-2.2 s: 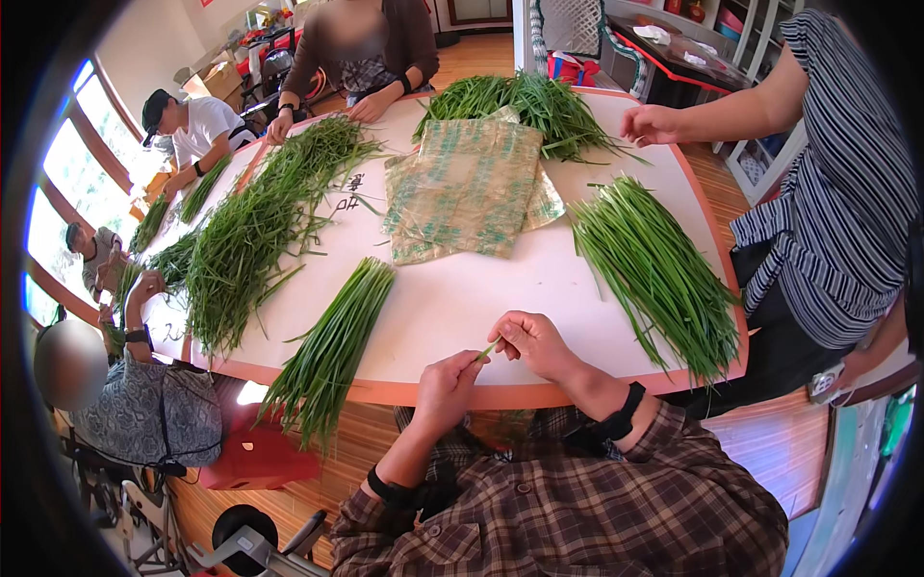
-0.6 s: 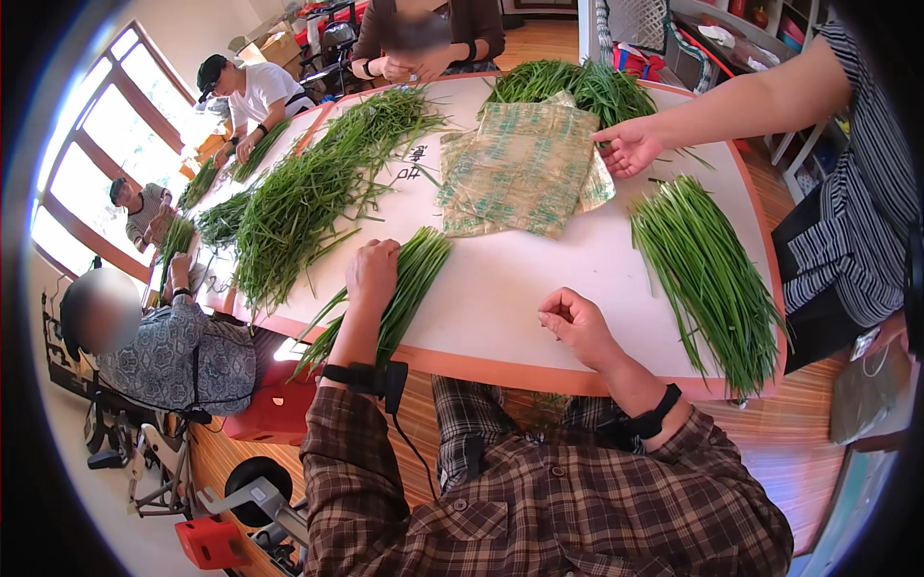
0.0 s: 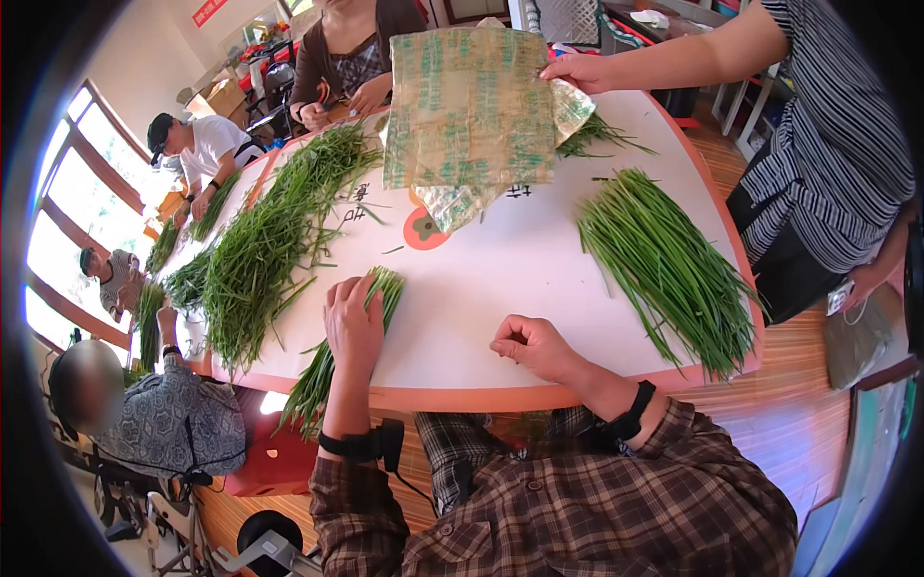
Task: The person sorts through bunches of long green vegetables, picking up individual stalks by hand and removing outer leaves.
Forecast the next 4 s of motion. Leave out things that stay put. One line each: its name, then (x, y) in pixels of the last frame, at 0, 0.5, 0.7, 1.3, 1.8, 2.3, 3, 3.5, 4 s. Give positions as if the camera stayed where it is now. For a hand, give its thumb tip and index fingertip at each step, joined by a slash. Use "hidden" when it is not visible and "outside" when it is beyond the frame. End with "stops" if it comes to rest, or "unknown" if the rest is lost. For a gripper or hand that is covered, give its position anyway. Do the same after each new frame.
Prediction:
green chive stalk: hidden hidden hidden hidden (639, 273) (612, 278) (435, 330) (475, 372) (477, 371)
left hand: (376, 296)/(370, 280) (487, 305)/(493, 297) (492, 315)/(496, 306) (502, 320)/(506, 314) (496, 323)/(501, 315) (516, 296)/(519, 283) (401, 273)/(410, 263) (532, 359)/(530, 354) (519, 353)/(517, 353)
right hand: (493, 346)/(500, 349) (508, 310)/(504, 308) (508, 324)/(500, 315) (622, 282)/(630, 271) (643, 260)/(647, 261) (617, 298)/(624, 290) (552, 372)/(549, 352) (544, 355)/(542, 349) (564, 331)/(557, 328)

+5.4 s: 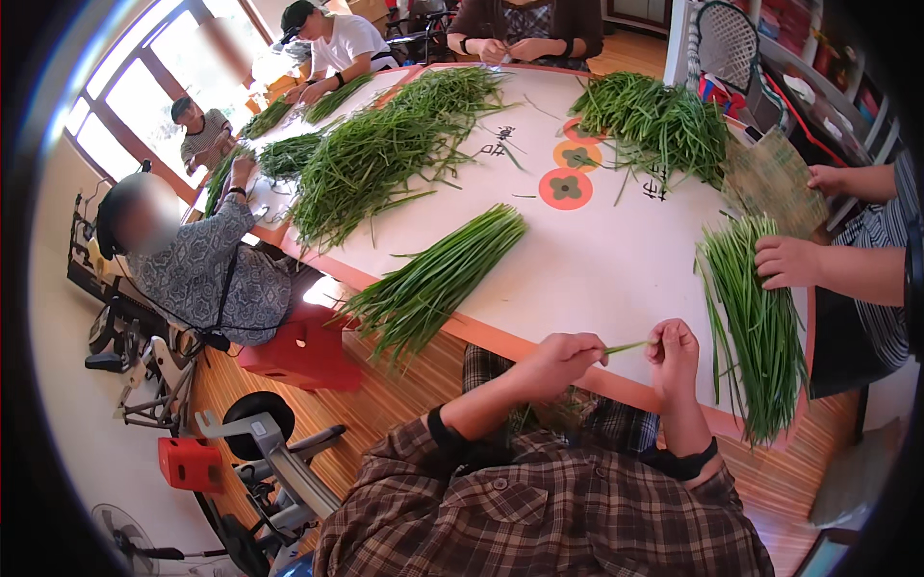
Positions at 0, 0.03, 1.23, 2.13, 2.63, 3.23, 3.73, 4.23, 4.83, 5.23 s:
green chive stalk: hidden hidden hidden hidden (679, 325) (581, 331) (590, 343) (562, 318) (513, 297) (526, 317)
left hand: (595, 356)/(597, 362) (587, 355)/(590, 364) (490, 266)/(464, 218) (493, 251)/(478, 205) (598, 290)/(602, 277) (565, 271)/(573, 273) (579, 289)/(583, 293) (517, 250)/(524, 252) (423, 242)/(430, 240) (463, 267)/(472, 267)
right hand: (667, 328)/(655, 335) (672, 326)/(659, 335) (604, 267)/(583, 264) (642, 265)/(646, 262) (682, 301)/(675, 305) (593, 313)/(599, 305) (600, 306)/(600, 320) (632, 358)/(629, 370) (630, 404)/(631, 388) (568, 350)/(573, 333)

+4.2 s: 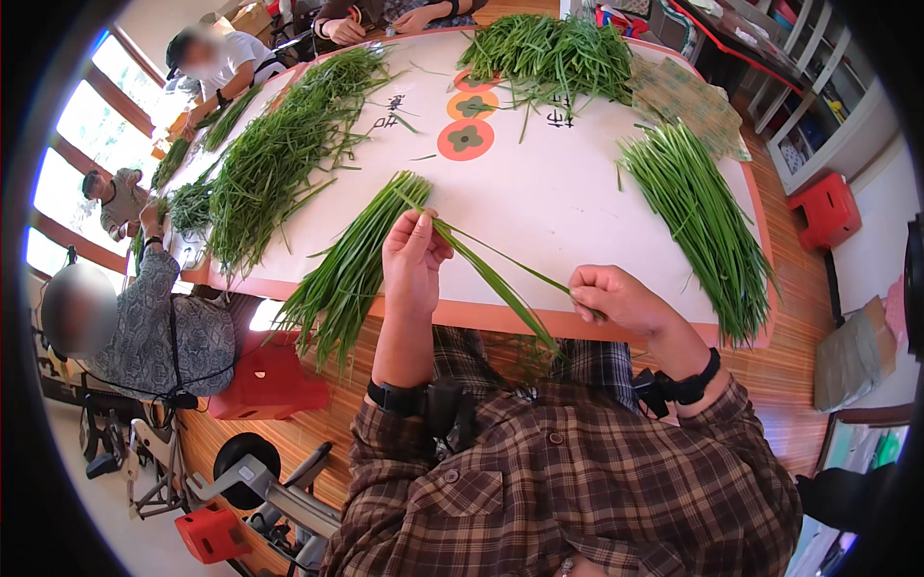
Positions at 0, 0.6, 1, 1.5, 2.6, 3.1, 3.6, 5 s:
green chive stalk: (488, 270) (431, 263) (445, 278) (418, 266) (316, 331) (318, 266) hidden hidden
left hand: (422, 214)/(430, 214) (326, 234)/(333, 230) (366, 246)/(376, 243) (313, 251)/(319, 246) (189, 297)/(201, 282) (371, 202)/(369, 205) (399, 234)/(363, 195) (413, 206)/(385, 168)
right hand: (574, 291)/(576, 303) (583, 338)/(581, 322) (501, 300)/(501, 281) (578, 306)/(584, 316) (511, 358)/(523, 366) (520, 337)/(516, 337) (515, 280)/(503, 293) (676, 202)/(674, 193)

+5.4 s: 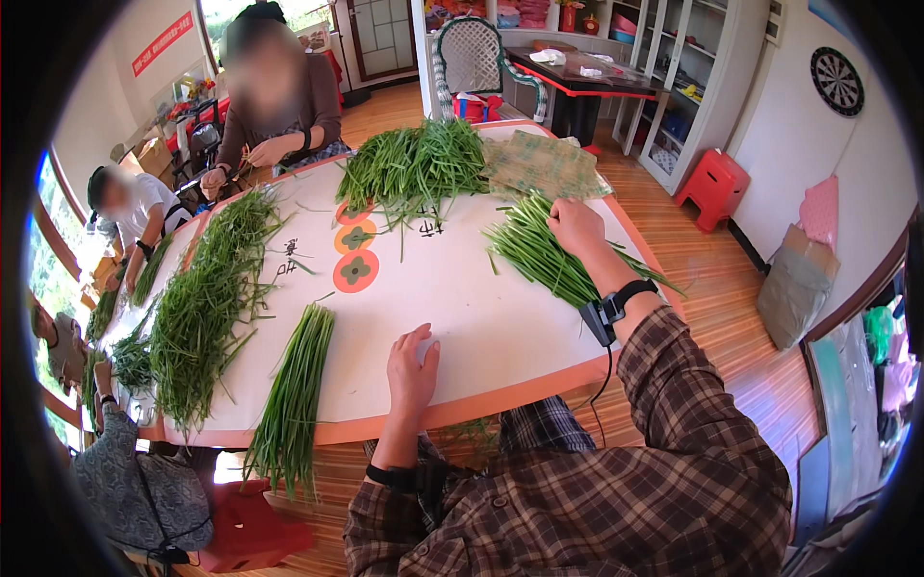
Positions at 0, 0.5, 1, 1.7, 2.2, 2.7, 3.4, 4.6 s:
green chive stalk: hidden (566, 213) (444, 319) (404, 394) (420, 399) (418, 397) (418, 398) (415, 387)
left hand: (433, 345)/(426, 328) (427, 347)/(426, 336) (391, 337)/(396, 327) (373, 341)/(388, 333) (424, 349)/(427, 354) (428, 356)/(433, 365) (430, 355)/(434, 364) (430, 358)/(434, 354)
right hand: (554, 221)/(559, 218) (558, 194)/(560, 192) (428, 306)/(432, 301) (444, 387)/(436, 389) (427, 337)/(426, 338) (443, 315)/(442, 322) (429, 344)/(435, 346) (464, 296)/(462, 305)

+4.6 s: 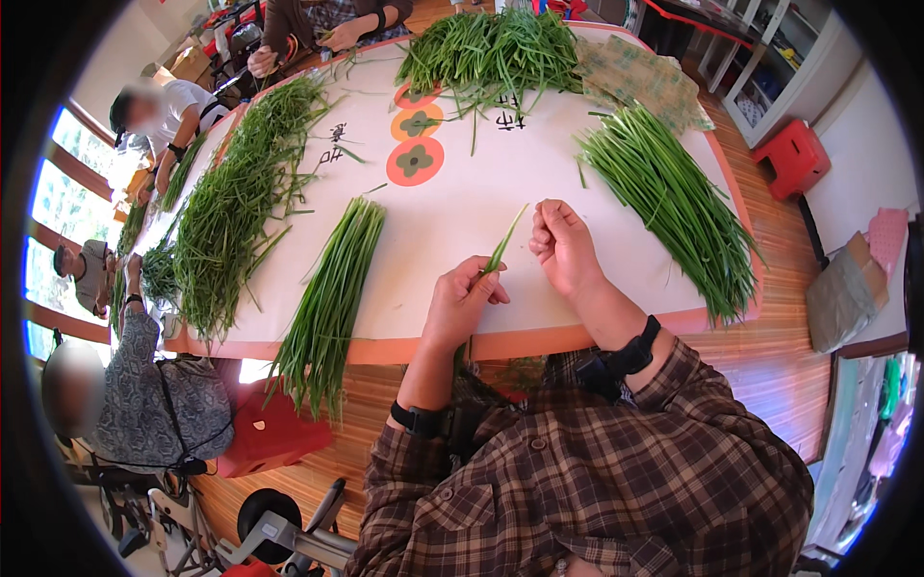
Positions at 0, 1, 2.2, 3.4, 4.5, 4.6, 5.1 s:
green chive stalk: (471, 306) (355, 297) hidden hidden hidden hidden hidden
green chive stalk: hidden hidden hidden hidden (502, 273) (498, 275) (487, 303)
left hand: (493, 274)/(498, 269) (225, 316)/(233, 309) (369, 244)/(356, 225) (488, 258)/(497, 254) (439, 241)/(454, 240) (437, 241)/(452, 242) (483, 254)/(495, 265)
right hand: (544, 207)/(539, 216) (488, 272)/(498, 295) (491, 263)/(495, 283) (619, 176)/(626, 171) (512, 229)/(504, 229) (517, 224)/(508, 224) (484, 245)/(480, 250)

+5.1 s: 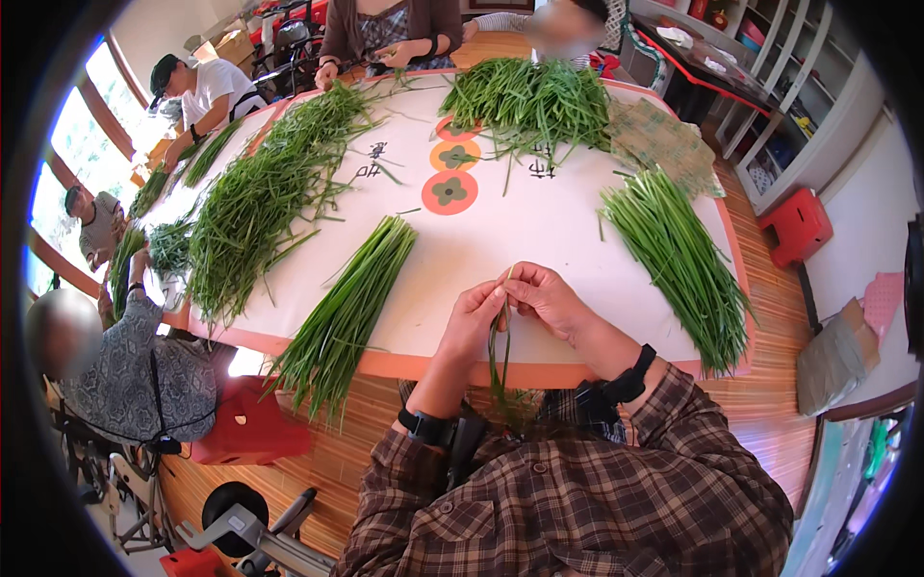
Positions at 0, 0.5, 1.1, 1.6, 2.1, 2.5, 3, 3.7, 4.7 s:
green chive stalk: (500, 335) (498, 341) (500, 341) (498, 333) (518, 325) (518, 336) (528, 324) (284, 317) hidden
left hand: (502, 289)/(512, 301) (508, 297)/(511, 314) (508, 296)/(515, 305) (497, 290)/(508, 271) (492, 283)/(490, 256) (482, 283)/(490, 286) (482, 284)/(494, 282) (250, 283)/(257, 267) (401, 259)/(405, 242)
right hand: (505, 280)/(500, 286) (524, 263)/(517, 275) (509, 280)/(514, 285) (526, 258)/(522, 267) (519, 261)/(511, 276) (503, 309)/(501, 325) (515, 314)/(514, 331) (550, 309)/(555, 328) (536, 321)/(536, 337)

